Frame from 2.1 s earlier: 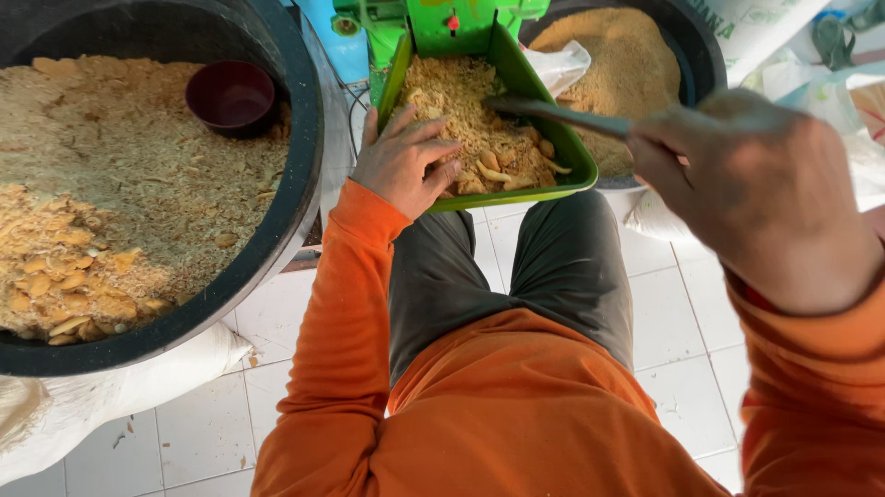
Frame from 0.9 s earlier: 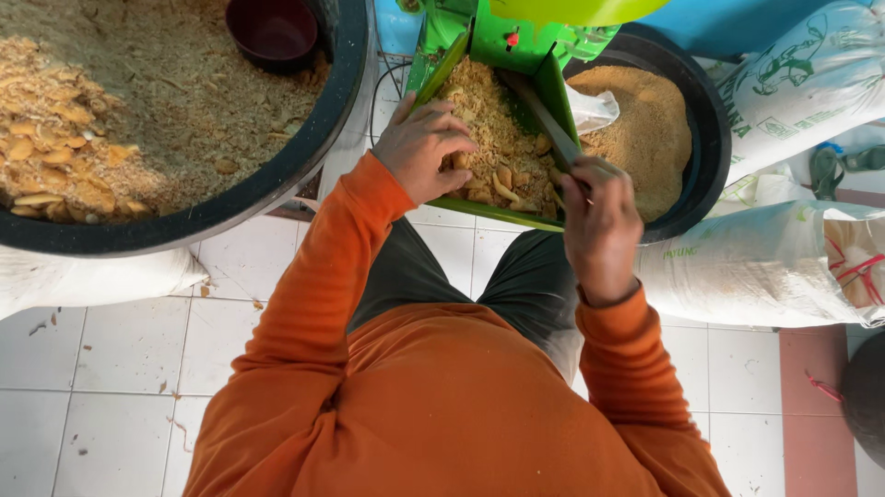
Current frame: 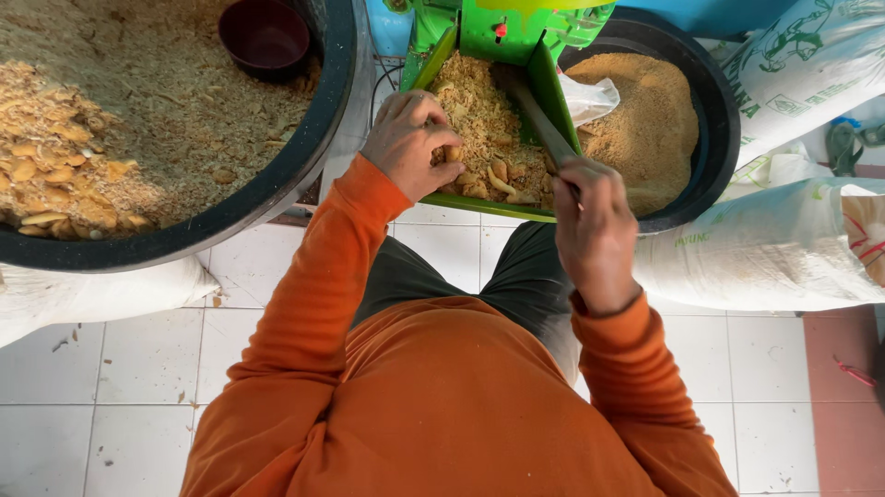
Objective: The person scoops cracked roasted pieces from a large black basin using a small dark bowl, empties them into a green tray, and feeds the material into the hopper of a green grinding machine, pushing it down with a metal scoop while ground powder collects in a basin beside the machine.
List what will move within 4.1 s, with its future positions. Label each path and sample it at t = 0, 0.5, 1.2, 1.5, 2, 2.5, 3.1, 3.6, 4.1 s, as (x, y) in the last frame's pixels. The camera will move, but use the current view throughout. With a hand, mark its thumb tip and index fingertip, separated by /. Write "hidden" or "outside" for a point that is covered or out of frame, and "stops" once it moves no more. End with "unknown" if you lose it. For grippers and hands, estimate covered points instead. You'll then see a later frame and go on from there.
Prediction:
long-handled metal scoop: (542, 127) (607, 185) (556, 126) (603, 157) (579, 169) (548, 136) (539, 115) (645, 206) (571, 153)
small golden roasted piece: (454, 153) (450, 146) (442, 131) (459, 110) (496, 75) (496, 75) hidden hidden hidden
left hand: (462, 168)/(452, 148) (448, 154)/(448, 143) (431, 137)/(437, 123) (447, 117)/(456, 105) (447, 136)/(450, 121) (449, 140)/(450, 123) (452, 141)/(455, 124) stops
right hand: (557, 181)/(572, 181) (684, 227)/(701, 214) (573, 171)/(581, 164) (654, 196)/(663, 186) (616, 209)/(628, 206) (584, 187)/(592, 183) (559, 153)/(562, 143) (708, 236)/(714, 221) (612, 186)/(618, 183)

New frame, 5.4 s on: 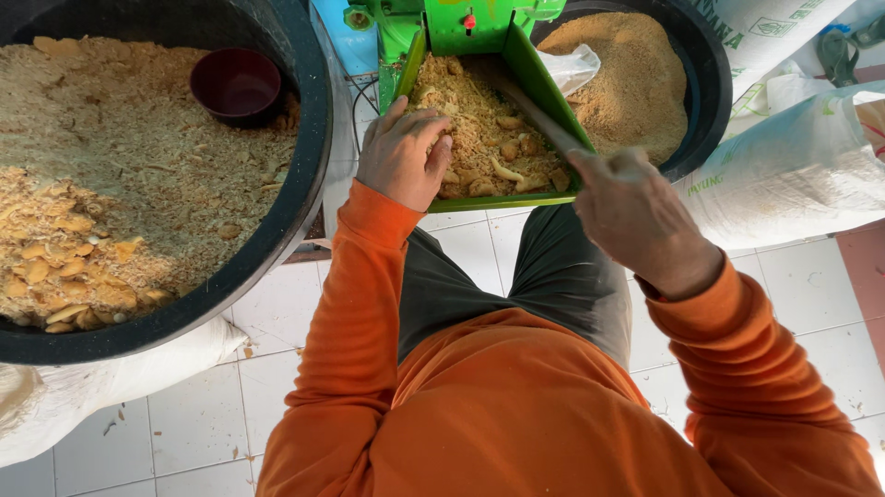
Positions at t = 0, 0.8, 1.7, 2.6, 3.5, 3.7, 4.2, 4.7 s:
long-handled metal scoop: (539, 120) (556, 124) (522, 109) (528, 111) (624, 152) (607, 142) (552, 130) (552, 127)
left hand: (446, 142)/(445, 123) (447, 140)/(448, 119) (440, 144)/(443, 125) (441, 142)/(443, 121) (449, 145)/(450, 123) (451, 144)/(451, 121) (440, 145)/(443, 125) (419, 146)/(426, 128)
right hand: (585, 186)/(579, 152) (592, 154)/(596, 147) (550, 139)/(558, 132) (552, 147)/(561, 127) (701, 184)/(708, 165) (670, 191)/(678, 168) (591, 151)/(595, 152) (572, 198)/(614, 168)

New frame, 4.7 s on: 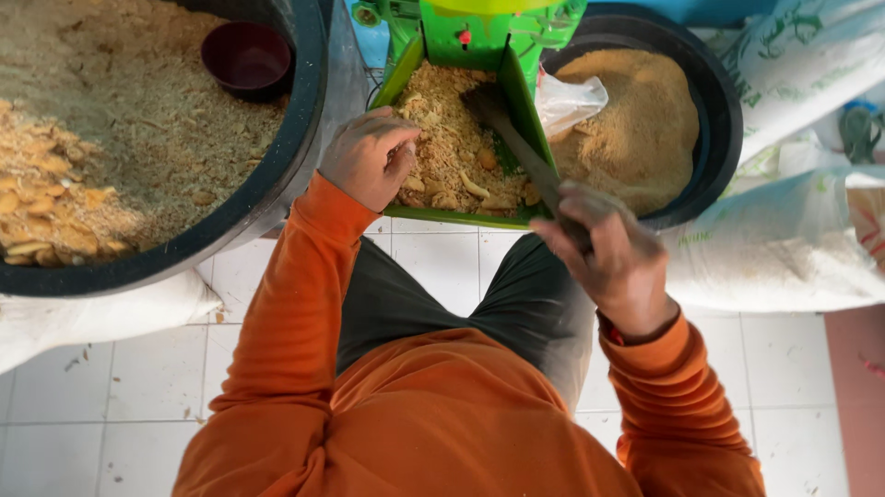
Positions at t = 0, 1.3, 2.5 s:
long-handled metal scoop: (526, 155) (519, 164) (508, 135)
right hand: (535, 227)/(578, 206) (530, 217)/(550, 212) (526, 185)/(540, 182)

